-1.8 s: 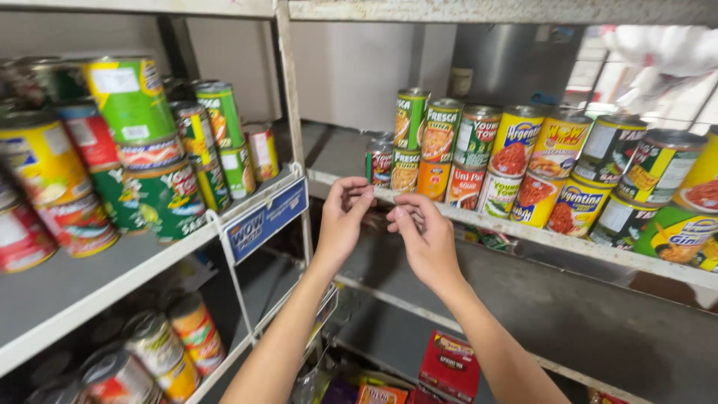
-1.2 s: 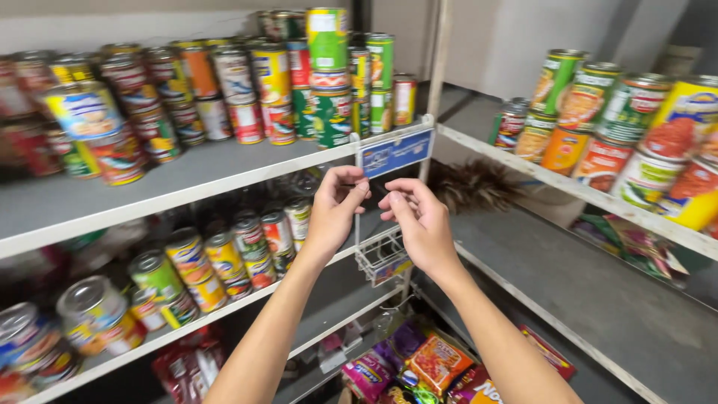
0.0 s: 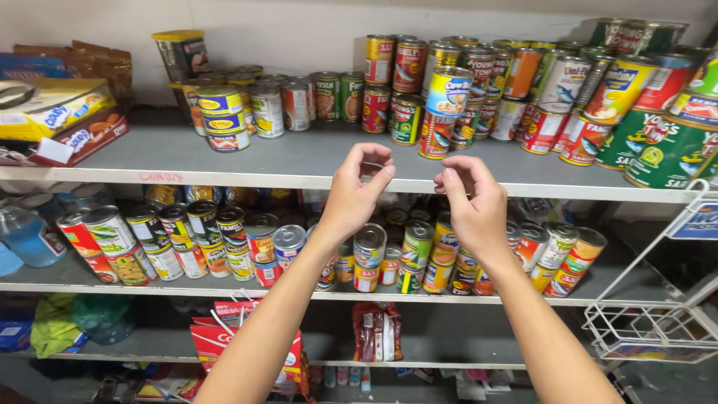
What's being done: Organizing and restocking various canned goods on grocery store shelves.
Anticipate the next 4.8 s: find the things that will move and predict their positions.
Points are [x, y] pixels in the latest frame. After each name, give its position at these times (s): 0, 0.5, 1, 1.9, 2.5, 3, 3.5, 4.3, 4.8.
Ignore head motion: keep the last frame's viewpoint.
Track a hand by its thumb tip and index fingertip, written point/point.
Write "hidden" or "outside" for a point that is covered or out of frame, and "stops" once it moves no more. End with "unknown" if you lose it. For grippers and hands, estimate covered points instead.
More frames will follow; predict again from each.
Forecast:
blue and yellow Cow Bell condensed milk can: [448, 92] [448, 92] [448, 92] [438, 82] [454, 73] [474, 77] [512, 121] outside outside
red Family's Brand sardines can: [436, 136] [436, 136] [436, 136] [428, 123] [423, 110] [418, 103] [456, 117] outside outside
left hand: [393, 168]/[386, 154] [387, 148]/[380, 131] [436, 129]/[410, 82] [435, 111]/[415, 92] [438, 107]/[410, 84] [434, 93]/[394, 71] [461, 104]/[442, 85] outside outside
right hand: [447, 172]/[445, 164] [432, 156]/[438, 147] [445, 112]/[478, 81] [430, 94]/[460, 62] [441, 90]/[476, 64] [462, 94]/[505, 67] [507, 131]/[507, 115] outside outside

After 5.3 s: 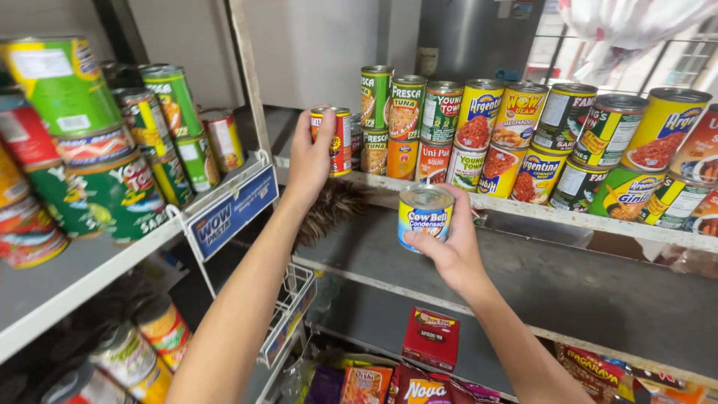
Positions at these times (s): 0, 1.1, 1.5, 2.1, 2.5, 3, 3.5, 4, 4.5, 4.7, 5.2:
blue and yellow Cow Bell condensed milk can: [425, 219] [400, 221] [386, 214] [338, 168] [324, 149] [329, 137] [338, 148] [327, 142] [345, 144] stops
red Family's Brand sardines can: [333, 141] [343, 103] [361, 101] [361, 101] [361, 101] [361, 101] [361, 101] [361, 101] [361, 101] [361, 101] hidden
left hand: [328, 114]/[332, 110] [339, 81]/[338, 68] [314, 98]/[303, 87] [325, 173]/[319, 137] [324, 146]/[303, 119] [331, 131]/[312, 114] [337, 144]/[317, 118] [329, 145]/[299, 117] [264, 211]/[250, 183] [229, 271]/[205, 245] outside
right hand: [410, 236]/[435, 189] [369, 229]/[400, 192] [355, 220]/[390, 186] [314, 182]/[343, 144] [309, 169]/[334, 130] [310, 182]/[324, 140] [313, 191]/[319, 154] [316, 200]/[322, 169] [304, 270]/[308, 240] [289, 317]/[288, 282] outside/[215, 394]

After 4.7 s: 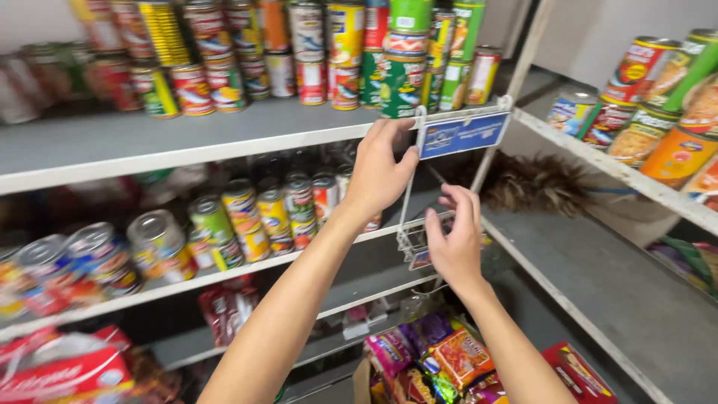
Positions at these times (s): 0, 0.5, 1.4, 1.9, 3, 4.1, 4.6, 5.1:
gold and black patterned can: [166, 33] [166, 33] [166, 33] [166, 33] [166, 33] [160, 20] [148, 30] [147, 96]
red Young's Town sardines can: [210, 30] [210, 30] [210, 30] [210, 30] [210, 30] [201, 25] [207, 25] [235, 97]
left hand: [414, 148]/[410, 122] [306, 190]/[295, 162] [154, 221]/[141, 190] [147, 194]/[139, 169] [147, 70]/[133, 47] [183, 51]/[132, 10] [169, 60]/[119, 16] [164, 117]/[121, 80]
right hand: [430, 212]/[444, 188] [360, 226]/[366, 206] [209, 237]/[216, 216] [207, 196]/[212, 181] [192, 58]/[199, 43] [194, 54]/outside [200, 53]/[217, 27] [207, 125]/[247, 95]

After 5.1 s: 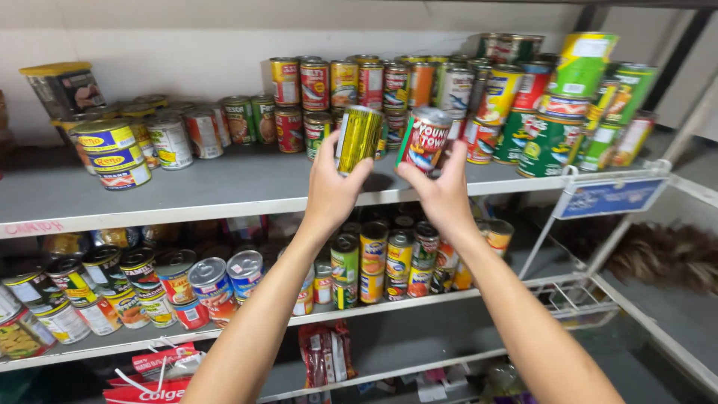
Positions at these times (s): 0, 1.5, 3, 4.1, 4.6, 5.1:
gold and black patterned can: [358, 139] outside outside outside outside outside
red Young's Town sardines can: [424, 141] outside outside outside outside outside
left hand: [368, 157]/[342, 126] outside outside outside outside outside
right hand: [401, 166]/[434, 140] outside outside outside outside outside

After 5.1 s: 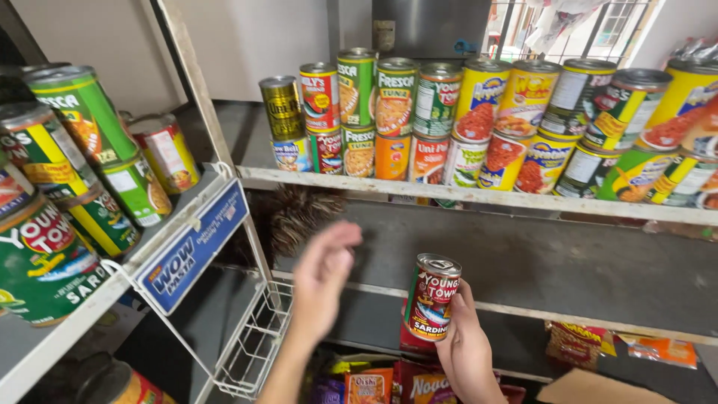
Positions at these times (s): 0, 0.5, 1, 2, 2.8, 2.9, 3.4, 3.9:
red Young's Town sardines can: [433, 297] [515, 369] outside outside outside outside outside outside
left hand: [346, 254]/[344, 226] outside/[487, 346] outside outside outside outside outside outside
right hand: [458, 297]/[439, 273] [545, 377]/[529, 345] outside outside outside outside outside outside

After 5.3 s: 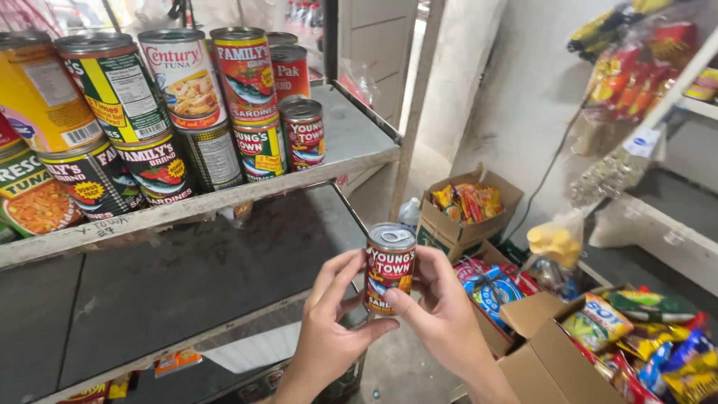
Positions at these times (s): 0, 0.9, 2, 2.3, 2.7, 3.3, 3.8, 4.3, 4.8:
red Young's Town sardines can: [389, 269] [358, 79] [331, 67] [331, 63] [327, 64] [347, 59] [347, 59] hidden hidden
left hand: [394, 325]/[365, 253] [354, 139]/[318, 85] [333, 126]/[308, 71] [332, 129]/[308, 73] [331, 129]/[307, 75] [333, 153]/[307, 109] [277, 305]/[243, 281] outside outside
right hand: [389, 296]/[401, 254] [341, 124]/[360, 73] [320, 103]/[329, 68] [318, 107]/[328, 72] [319, 108]/[326, 72] [352, 144]/[374, 112] [322, 283]/[298, 267] outside outside

